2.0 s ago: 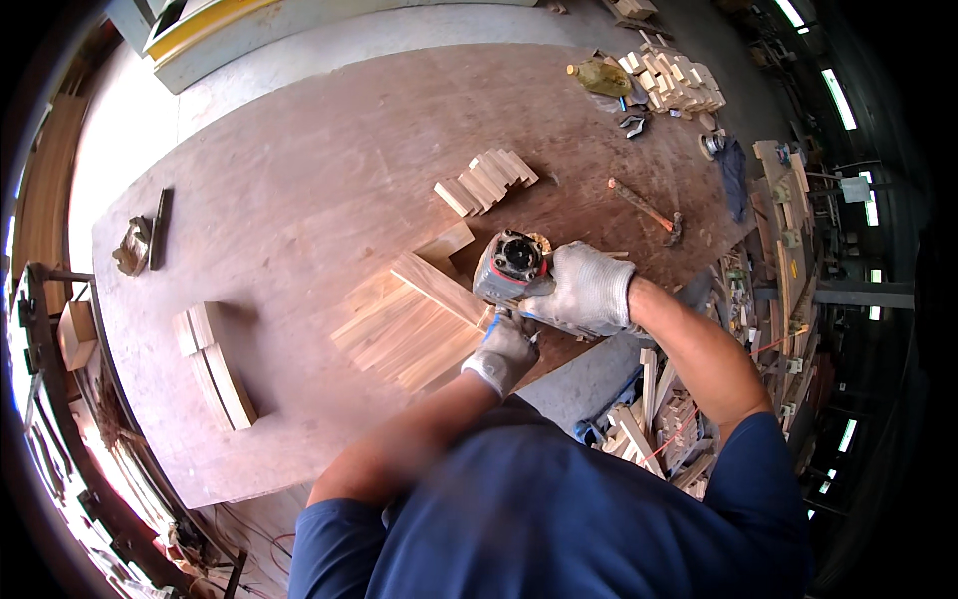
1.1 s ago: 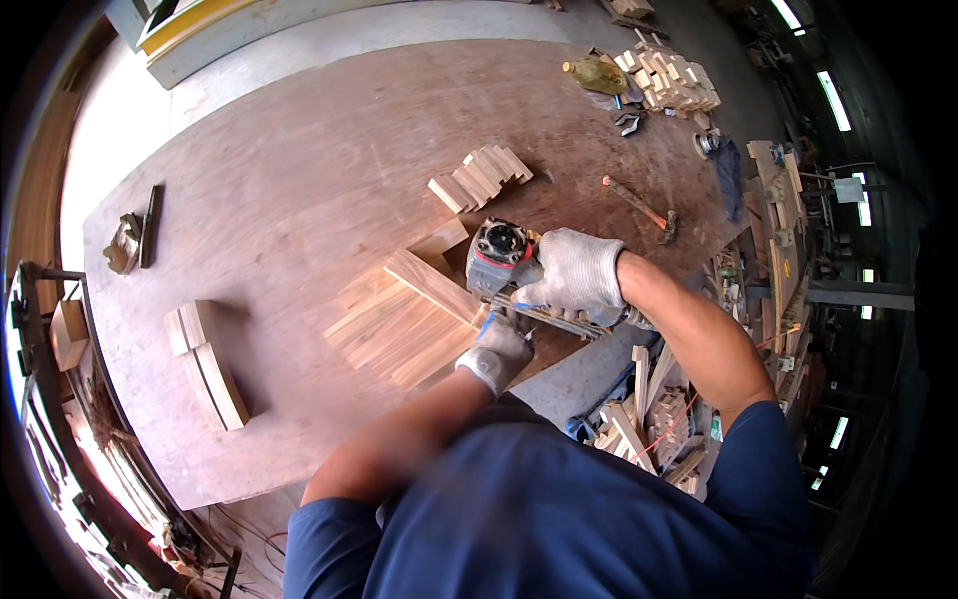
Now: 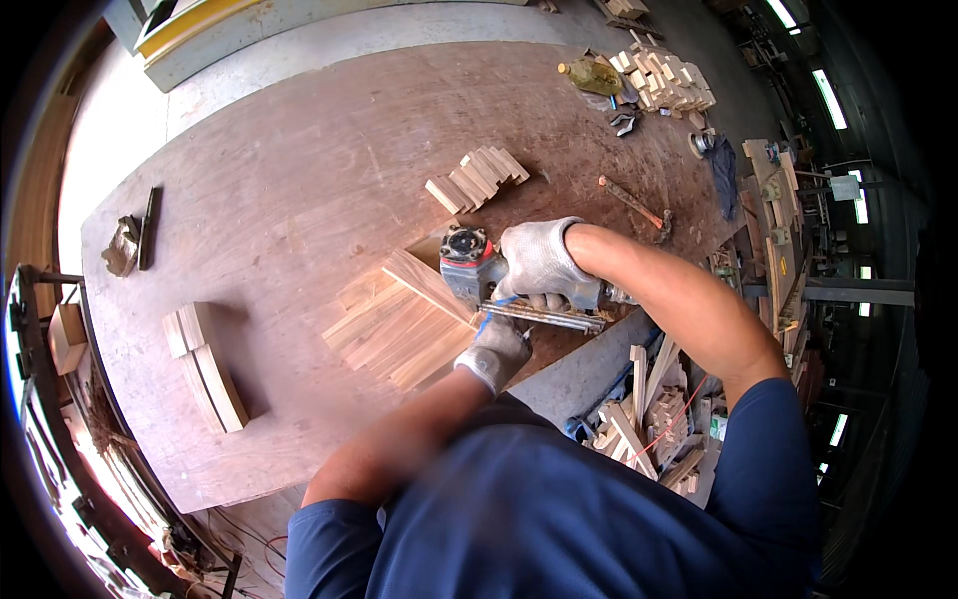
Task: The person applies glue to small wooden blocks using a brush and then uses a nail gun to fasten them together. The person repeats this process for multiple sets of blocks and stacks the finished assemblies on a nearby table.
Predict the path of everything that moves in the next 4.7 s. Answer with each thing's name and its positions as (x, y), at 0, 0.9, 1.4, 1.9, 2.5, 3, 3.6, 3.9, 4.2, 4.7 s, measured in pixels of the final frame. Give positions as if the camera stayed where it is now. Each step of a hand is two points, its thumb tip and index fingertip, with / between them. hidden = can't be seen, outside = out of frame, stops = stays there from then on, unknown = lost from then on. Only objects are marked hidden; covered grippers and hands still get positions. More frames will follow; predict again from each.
pneumatic nail gun: (494, 279) (503, 279) (602, 325) (579, 279) (587, 288) stops
wooden slat with attached end block: (431, 289) (433, 290) (449, 291) (482, 310) (483, 323) (487, 325) (427, 351) (283, 363) (234, 366) (232, 363)
left hand: (509, 320)/(529, 298) (519, 332)/(533, 310) (483, 321)/(494, 303) (468, 329)/(478, 284) (466, 335)/(483, 298) (480, 331)/(471, 311) (426, 332)/(422, 316) (295, 335)/(281, 335) (264, 360)/(240, 347) (273, 371)/(257, 341)
right hand: (502, 300)/(529, 302) (517, 304)/(526, 297) (596, 349)/(618, 344) (572, 295)/(585, 271) (514, 370)/(530, 336) (514, 372)/(529, 337) (518, 372)/(532, 336) stops

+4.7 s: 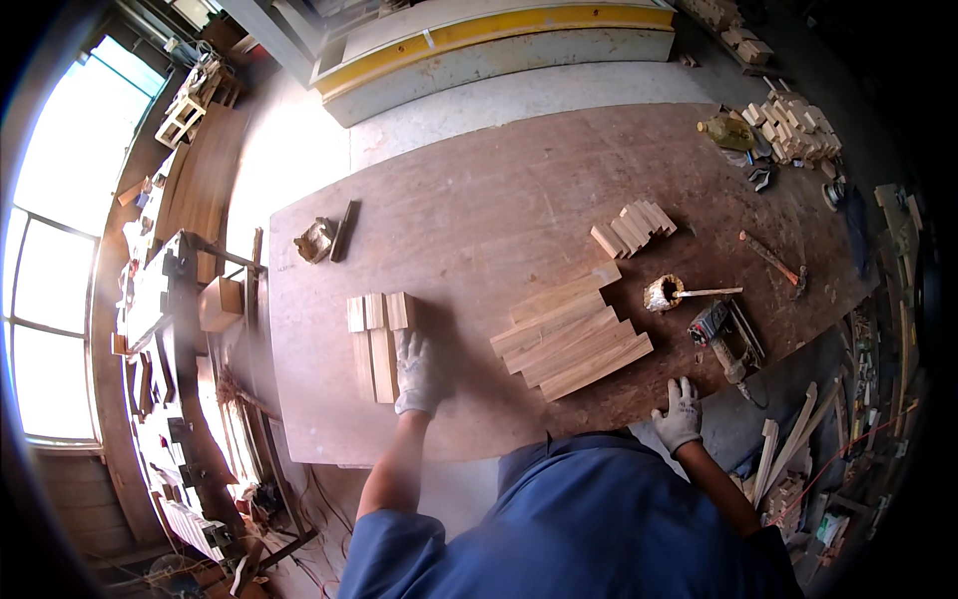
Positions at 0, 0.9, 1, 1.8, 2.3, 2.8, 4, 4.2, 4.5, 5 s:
long wooden slat: (600, 368) (600, 368) (600, 368) (595, 320) stops
small wooden block: (606, 243) (606, 243) (606, 243) (606, 243) (606, 243) (599, 241) (659, 340) (653, 336) (630, 321) (640, 346)
left hand: (436, 365)/(428, 338) (529, 388)/(525, 404) (540, 395)/(535, 407) (533, 309)/(521, 311) (576, 265)/(553, 230) (601, 260)/(581, 219) (654, 346)/(654, 353) (640, 337)/(644, 344) (610, 317)/(620, 321) (618, 343)/(629, 344)
right hand: (656, 414)/(674, 381) (637, 387)/(657, 357) (630, 372)/(648, 342) (624, 358)/(634, 344) (640, 410)/(670, 371) (631, 409)/(662, 373) (650, 354)/(659, 352) (634, 361)/(648, 352) (688, 311)/(697, 311) (680, 285)/(680, 287)

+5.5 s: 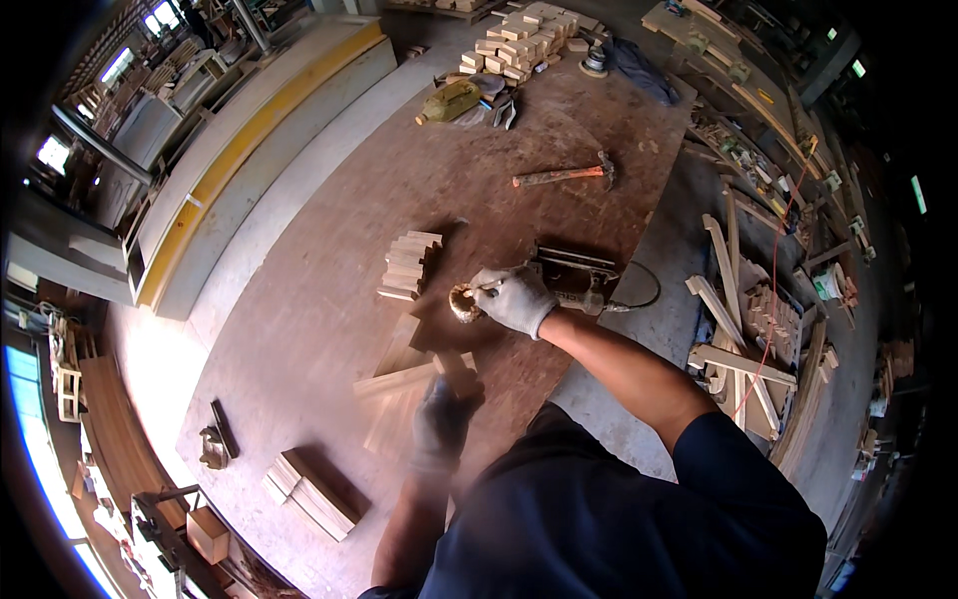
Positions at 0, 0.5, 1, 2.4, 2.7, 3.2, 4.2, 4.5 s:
glue brush stick: (491, 285) (484, 280) (516, 277) (525, 302) (523, 300) (529, 342) (527, 348) (531, 326)
small wooden block: (457, 373) (447, 365) (438, 349) (458, 342) (456, 341) (455, 341) (458, 344) (455, 349)
left hand: (465, 388)/(466, 377) (435, 370)/(449, 361) (427, 352)/(435, 342) (448, 346)/(458, 330) (446, 349)/(457, 333) (446, 349)/(455, 333) (442, 352)/(454, 341) (441, 355)/(450, 338)
right hand: (475, 291)/(478, 287) (473, 280)/(478, 285) (527, 263)/(522, 271) (565, 282)/(550, 283) (567, 283)/(550, 282) (559, 322)/(547, 323) (559, 334)/(546, 333) (564, 314)/(550, 312)

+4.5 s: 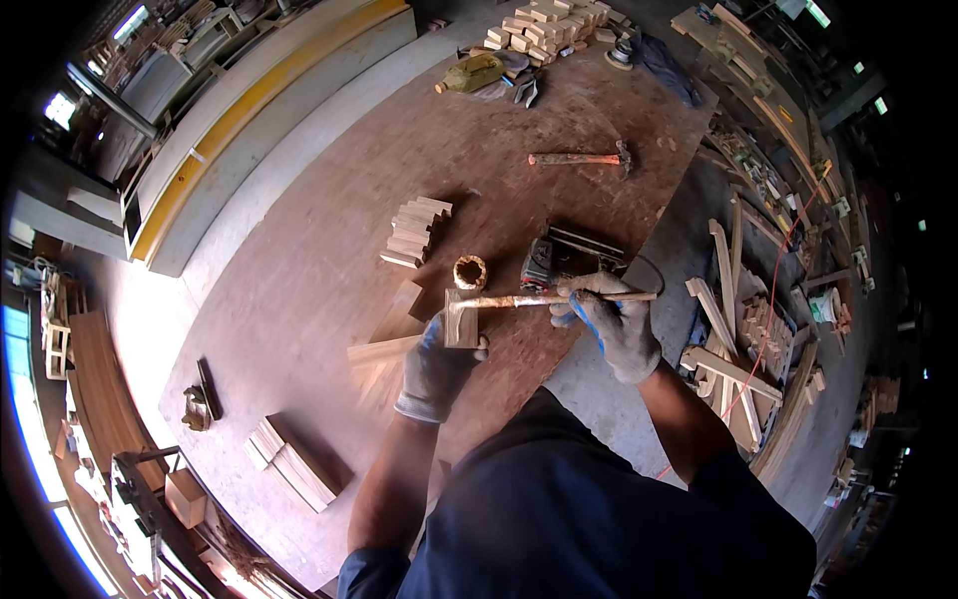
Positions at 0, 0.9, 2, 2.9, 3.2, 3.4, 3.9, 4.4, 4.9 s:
glue brush stick: (551, 299) (563, 286) (555, 303) (550, 317) (511, 350) (508, 319) (543, 345) (535, 327) (542, 267)
small wooden block: (461, 319) (458, 322) (453, 315) (450, 314) (448, 313) (449, 312) (446, 310) (456, 314) (438, 318)
right hand: (580, 294)/(565, 291) (594, 282)/(580, 276) (581, 315)/(570, 308) (578, 331)/(564, 328) (571, 357)/(555, 355) (573, 344)/(556, 342) (572, 360)/(555, 360) (562, 346)/(540, 344) (562, 280)/(553, 270)

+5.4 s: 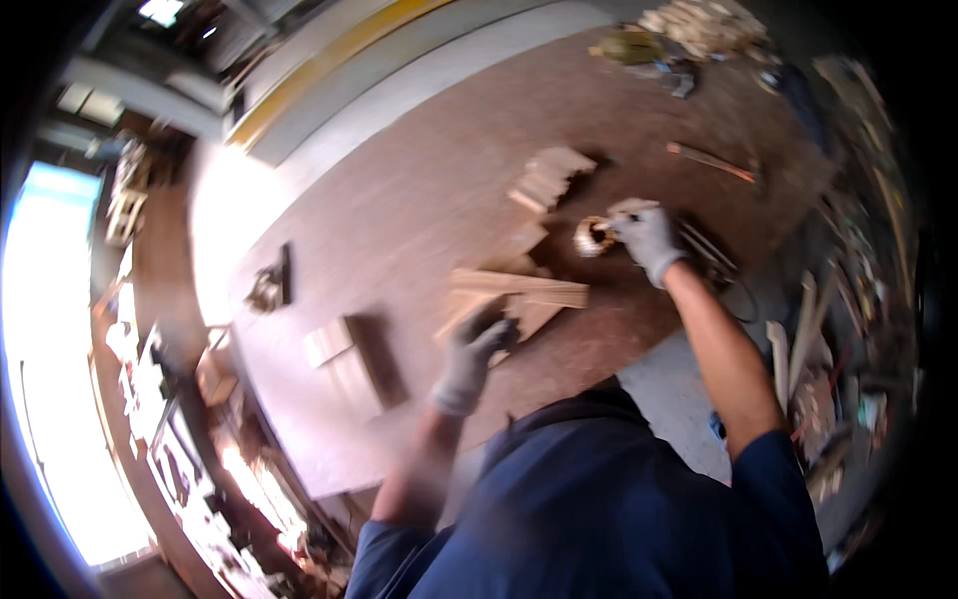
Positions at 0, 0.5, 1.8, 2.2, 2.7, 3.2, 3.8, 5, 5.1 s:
long wooden slat: (518, 288) (517, 287) (539, 287) (541, 288) (548, 288) (550, 287) (554, 288) (565, 284) (566, 284)
small wooden block: (513, 307) (510, 309) (628, 290) (625, 293) (626, 294) (624, 295) (620, 297) stops
left hand: (506, 320)/(508, 298) (514, 333)/(503, 302) (543, 321)/(562, 291) (541, 322)/(561, 291) (543, 321)/(564, 290) (551, 321)/(565, 290) stops
right hand: (617, 214)/(614, 214) (570, 311)/(575, 279) (597, 357)/(617, 317) (596, 357)/(616, 317) (596, 357)/(617, 318) (596, 357)/(617, 317) (567, 338)/(576, 320) (560, 314)/(563, 323) (560, 315)/(562, 323)

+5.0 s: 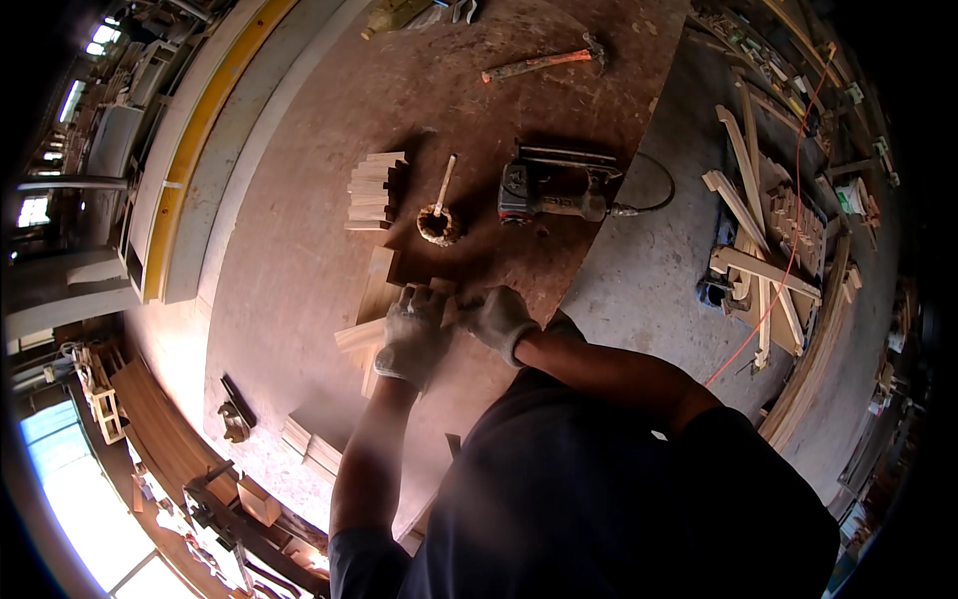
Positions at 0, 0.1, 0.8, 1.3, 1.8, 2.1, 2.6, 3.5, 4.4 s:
pneumatic nail gun: (551, 187) (551, 187) (551, 187) (551, 187) (551, 187) (551, 187) (548, 191) (584, 305) (553, 319)
long wooden slat: (391, 325) (392, 324) (397, 325) (434, 342) (434, 342) (434, 342) (441, 334) (454, 341) (449, 335)
small wooden block: (448, 307) (449, 306) (454, 309) (463, 334) (463, 334) (463, 334) (496, 321) (512, 326) (509, 324)
left hand: (450, 319)/(445, 295) (450, 320)/(446, 296) (450, 320)/(444, 294) (399, 280)/(372, 272) (421, 273)/(397, 273) (455, 298)/(432, 262) (461, 329)/(470, 293) (473, 327)/(478, 294) (472, 325)/(473, 295)
right hand: (454, 314)/(464, 319) (454, 315)/(464, 319) (466, 308)/(476, 308) (476, 358)/(473, 341) (452, 369)/(451, 348) (498, 363)/(485, 346) (553, 212)/(550, 178) (592, 336)/(591, 325) (559, 338)/(563, 329)

